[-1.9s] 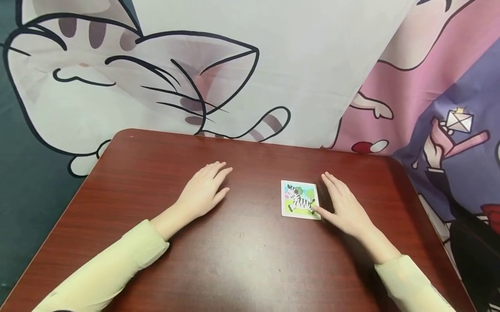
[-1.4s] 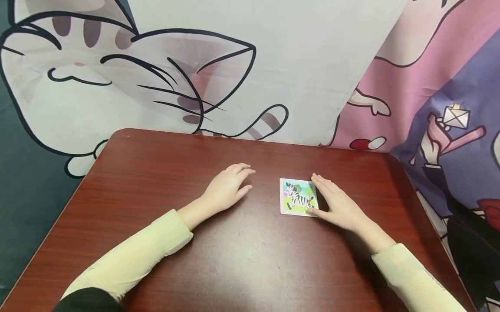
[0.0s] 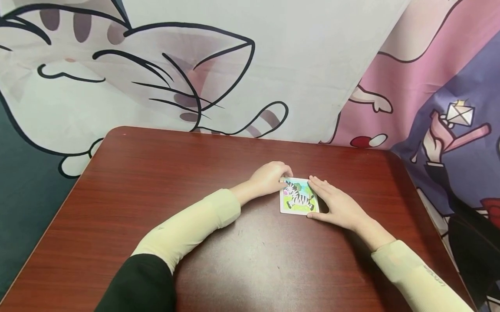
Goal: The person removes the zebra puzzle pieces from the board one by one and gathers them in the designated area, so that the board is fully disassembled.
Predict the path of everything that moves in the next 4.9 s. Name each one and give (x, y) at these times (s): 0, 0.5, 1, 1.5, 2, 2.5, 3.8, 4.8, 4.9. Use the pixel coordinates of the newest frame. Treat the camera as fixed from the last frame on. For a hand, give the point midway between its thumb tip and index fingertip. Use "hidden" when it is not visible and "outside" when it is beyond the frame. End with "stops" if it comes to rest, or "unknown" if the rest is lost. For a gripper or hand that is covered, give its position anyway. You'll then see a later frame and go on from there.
blue corner puzzle piece with zebra head: (288, 183) (288, 182) (288, 183) (289, 182) (280, 183) (252, 179) (212, 176) stops
left hand: (289, 181) (290, 184) (290, 184) (290, 180) (282, 176) (253, 173) (211, 169) stops

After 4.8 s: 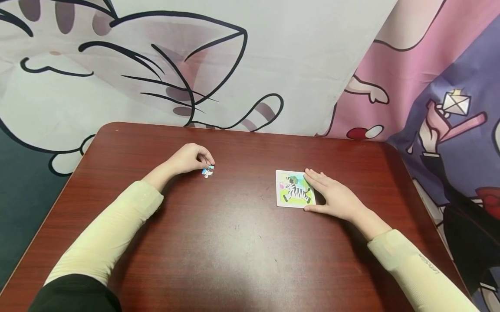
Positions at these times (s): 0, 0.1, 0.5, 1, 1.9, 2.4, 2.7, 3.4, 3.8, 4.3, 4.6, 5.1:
left hand: (208, 165) (208, 165) (208, 164) (224, 158) (265, 160) (281, 166) (288, 170) (290, 174) (289, 177) stops

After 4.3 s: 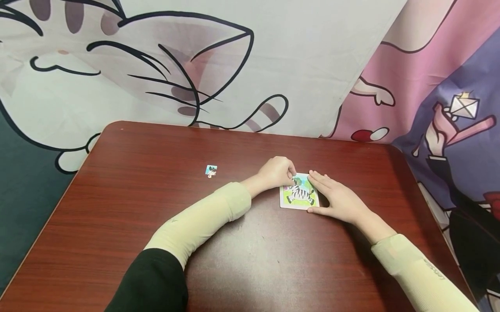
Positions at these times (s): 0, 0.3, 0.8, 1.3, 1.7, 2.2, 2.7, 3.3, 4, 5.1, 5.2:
blue and dark green edge puzzle piece: (298, 181) (298, 181) (298, 181) (299, 181) (300, 180) (301, 180) (299, 180) (281, 178) (250, 168) (234, 169) (234, 169)
left hand: (294, 179) (294, 180) (294, 180) (295, 178) (297, 176) (298, 175) (296, 175) (279, 172) (246, 163) (228, 165) (228, 165)

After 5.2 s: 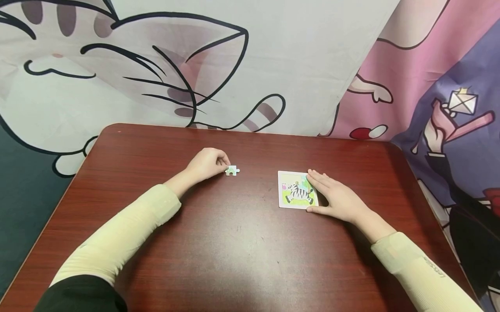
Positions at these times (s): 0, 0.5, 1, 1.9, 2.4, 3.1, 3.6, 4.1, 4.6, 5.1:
left hand: (226, 166) (226, 166) (236, 164) (286, 171) (295, 172) (301, 175) stops

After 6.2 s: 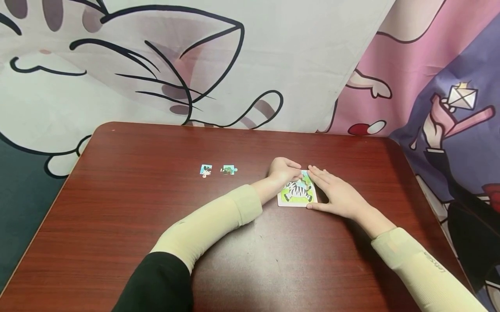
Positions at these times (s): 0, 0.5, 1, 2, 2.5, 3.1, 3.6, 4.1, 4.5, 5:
blue and light green corner puzzle piece: (305, 177) (307, 177) (307, 177) (281, 166) (255, 160) (250, 167) stops
left hand: (301, 170) (304, 171) (305, 173) (278, 162) (253, 157) (247, 163) (246, 163) (246, 164) (246, 163) (267, 168)

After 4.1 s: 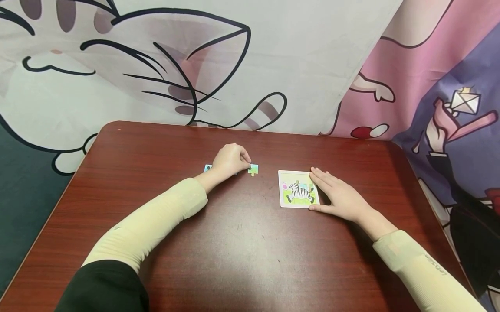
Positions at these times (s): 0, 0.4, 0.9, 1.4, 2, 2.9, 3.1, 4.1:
left hand: (249, 165) (250, 164) (270, 169) (285, 179) (290, 183) (291, 189) stops

